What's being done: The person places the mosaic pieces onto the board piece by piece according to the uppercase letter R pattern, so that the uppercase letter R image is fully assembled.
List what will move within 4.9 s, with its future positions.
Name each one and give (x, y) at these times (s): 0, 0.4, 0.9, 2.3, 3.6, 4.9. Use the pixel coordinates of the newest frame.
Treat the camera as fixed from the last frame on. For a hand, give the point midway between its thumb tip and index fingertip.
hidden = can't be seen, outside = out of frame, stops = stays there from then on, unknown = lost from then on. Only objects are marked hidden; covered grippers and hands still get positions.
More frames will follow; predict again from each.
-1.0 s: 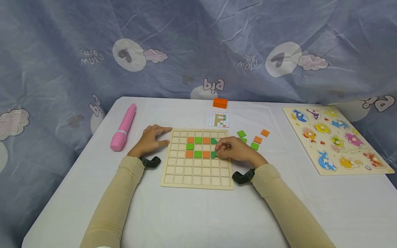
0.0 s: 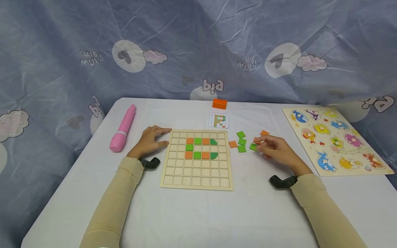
light green square tile: (253, 147) (253, 147) (254, 147) (243, 145) (215, 147) (214, 148)
right hand: (261, 145) (263, 146) (263, 149) (250, 147) (223, 148) (239, 141)

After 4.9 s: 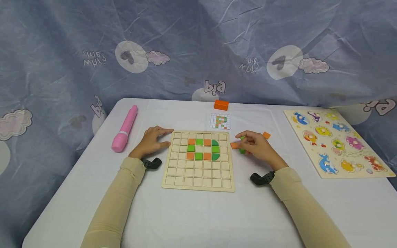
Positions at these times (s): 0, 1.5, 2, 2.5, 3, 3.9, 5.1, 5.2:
light green square tile: (243, 151) (243, 151) (243, 151) (244, 150) (243, 148) (217, 155) (192, 163) (191, 163)
right hand: (241, 142) (253, 151) (252, 151) (253, 152) (252, 150) (226, 157) (200, 165) (200, 165)

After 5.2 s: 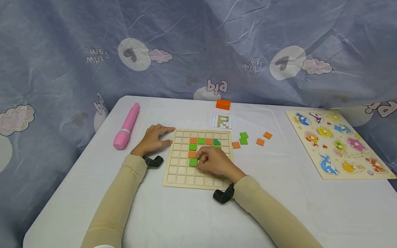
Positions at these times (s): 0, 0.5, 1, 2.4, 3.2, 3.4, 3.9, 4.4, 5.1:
right hand: (202, 164) (200, 164) (200, 164) (258, 135) (276, 136) (273, 137) (271, 141) (269, 144) (269, 144)

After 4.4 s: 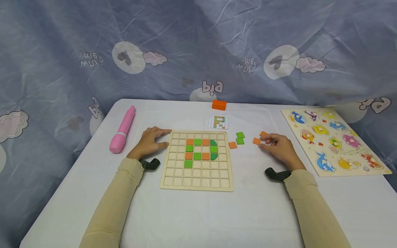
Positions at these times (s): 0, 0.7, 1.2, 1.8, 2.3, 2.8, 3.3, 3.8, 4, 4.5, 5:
orange square tile: (257, 141) (256, 141) (248, 141) (229, 145) (214, 153) (204, 159) (198, 163) stops
right hand: (266, 143) (265, 143) (256, 143) (238, 146) (222, 154) (212, 161) (207, 164) (205, 166) (205, 165) (207, 160) (233, 137)

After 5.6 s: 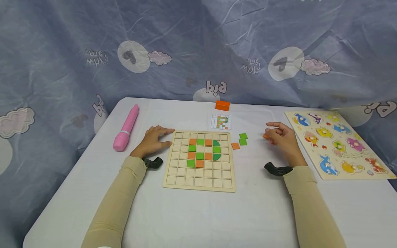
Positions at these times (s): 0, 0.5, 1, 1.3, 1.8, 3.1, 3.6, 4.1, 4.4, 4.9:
orange square tile: (265, 136) (265, 136) (265, 136) (267, 136) (267, 136) (249, 134) (233, 137) (217, 146) (209, 153) (200, 160)
right hand: (271, 127) (278, 129) (277, 133) (276, 135) (275, 137) (256, 135) (240, 139) (225, 148) (217, 154) (208, 162)

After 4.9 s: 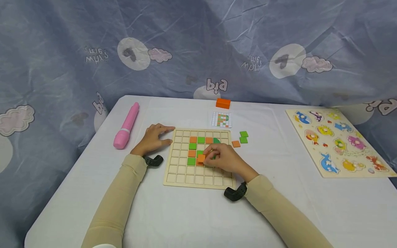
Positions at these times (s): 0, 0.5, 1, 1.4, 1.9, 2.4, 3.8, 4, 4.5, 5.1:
orange square tile: (201, 158) (194, 167) (190, 169) stops
right hand: (209, 160) (201, 169) (198, 171) (197, 171) (200, 168) (223, 148) (253, 141) stops

